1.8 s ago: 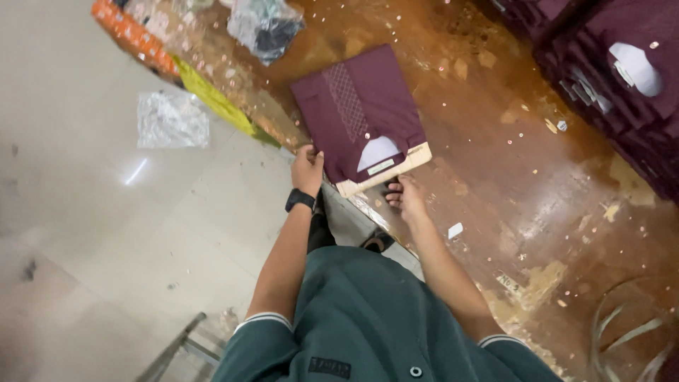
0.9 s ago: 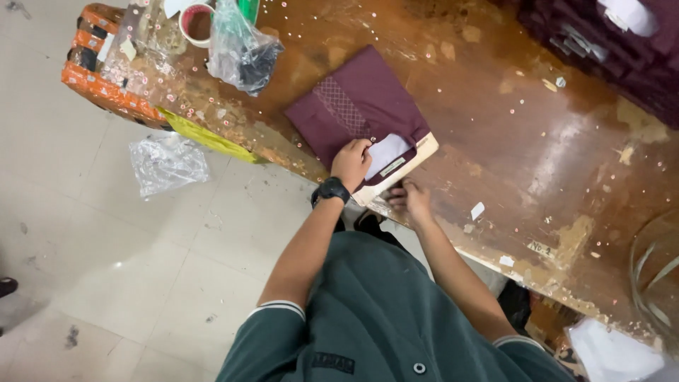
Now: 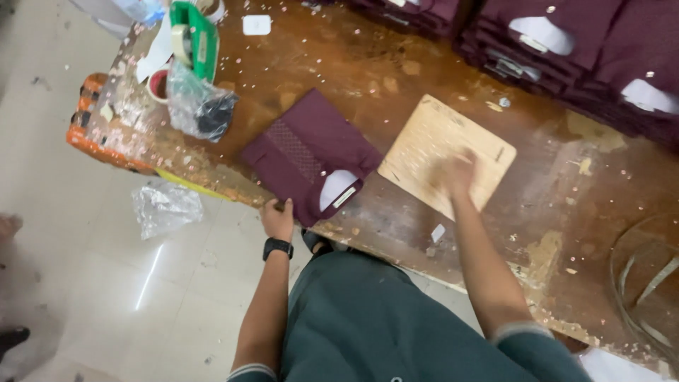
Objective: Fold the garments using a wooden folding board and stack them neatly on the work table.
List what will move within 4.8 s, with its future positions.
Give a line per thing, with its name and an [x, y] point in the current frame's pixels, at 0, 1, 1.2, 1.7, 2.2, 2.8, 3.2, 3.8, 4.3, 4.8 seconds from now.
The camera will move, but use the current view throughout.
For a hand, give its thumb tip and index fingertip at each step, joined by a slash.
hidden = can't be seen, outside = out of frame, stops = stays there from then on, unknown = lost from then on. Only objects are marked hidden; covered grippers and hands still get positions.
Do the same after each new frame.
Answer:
maroon shirt with patterned placket: [311, 157] [406, 179] [438, 224] [477, 239] [634, 160] [666, 45] [669, 40] stops
wooden folding board: [447, 157] [453, 143] stops
left hand: [289, 197]/[276, 199] [374, 185]/[370, 173] [405, 212]/[408, 196] [457, 225]/[466, 208] [650, 152]/[648, 122] [630, 61]/[635, 31] [493, 194]/[497, 174] [420, 263]/[420, 250] outside outside
right hand: [462, 167]/[465, 161] [444, 193]/[444, 186] [457, 248]/[458, 245] [505, 264]/[506, 256] outside outside [551, 219]/[549, 208] [499, 244]/[493, 235] [371, 361]/[364, 350] outside

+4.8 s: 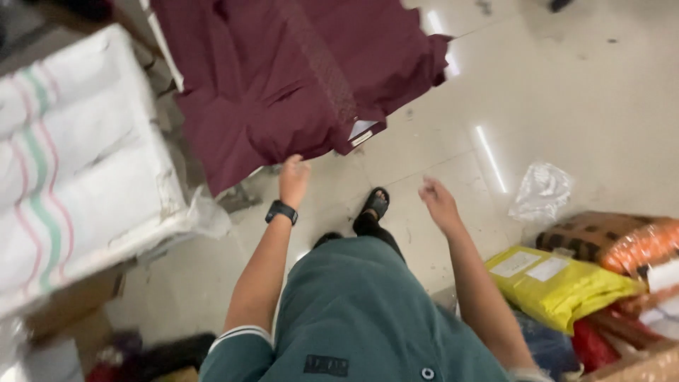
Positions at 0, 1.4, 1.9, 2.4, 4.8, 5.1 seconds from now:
maroon shirt with patterned placket: [308, 74] outside outside outside outside outside
left hand: [311, 168]/[303, 160] outside outside outside outside outside
right hand: [422, 193]/[425, 182] outside unknown

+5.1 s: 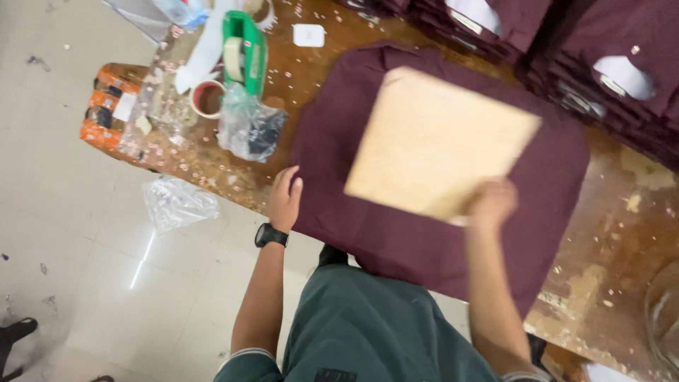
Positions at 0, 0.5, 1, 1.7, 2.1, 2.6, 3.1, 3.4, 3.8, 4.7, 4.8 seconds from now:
wooden folding board: [440, 146] [344, 147] [294, 130] stops
maroon shirt with patterned placket: [446, 218] [446, 218] [446, 180] [461, 196] [457, 159] [453, 148] [454, 148] [450, 159] [447, 175] stops
left hand: [301, 181]/[301, 168] [280, 168]/[278, 155] [274, 228]/[271, 226] [324, 222]/[307, 199] [348, 145]/[338, 127] [382, 157]/[379, 148] [398, 63]/[398, 58] [338, 108]/[338, 110] [342, 170]/[347, 157] [343, 155]/[326, 141] [343, 154]/[323, 133]
right hand: [499, 193]/[496, 192] [389, 198]/[402, 183] [516, 319]/[528, 327] [546, 295]/[560, 297] [527, 232]/[540, 227] [548, 209]/[565, 204] [545, 129]/[550, 115] [556, 189]/[561, 177] [502, 223]/[515, 214] [407, 162]/[417, 150] [404, 160]/[415, 144]

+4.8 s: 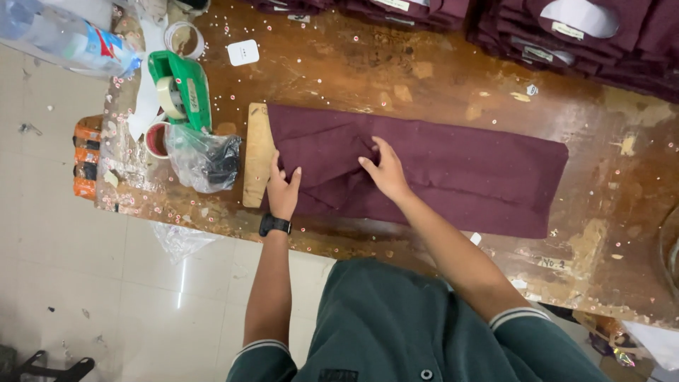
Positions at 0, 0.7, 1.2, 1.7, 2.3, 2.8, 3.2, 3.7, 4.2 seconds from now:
wooden folding board: [258, 155] [258, 155] [258, 155] [258, 155] [258, 155] [258, 155] [261, 141] [405, 222] [402, 220]
maroon shirt with patterned placket: [414, 172] [422, 171] [394, 166] [380, 175] [329, 170] [302, 165] [292, 164] [351, 181] [350, 178]
left hand: [299, 171]/[276, 153] [389, 186]/[377, 169] [536, 244]/[534, 236] [426, 229]/[419, 226] [379, 207]/[366, 199] [273, 205]/[272, 211] [262, 216]/[258, 219] [347, 245]/[342, 238] [331, 229]/[323, 224]
right hand: [363, 161]/[373, 141] [552, 171]/[566, 157] [547, 150]/[556, 142] [491, 178]/[483, 170] [375, 169]/[380, 161] [276, 119]/[269, 103] [311, 110]/[307, 88] [428, 166]/[413, 162] [436, 202]/[433, 201]

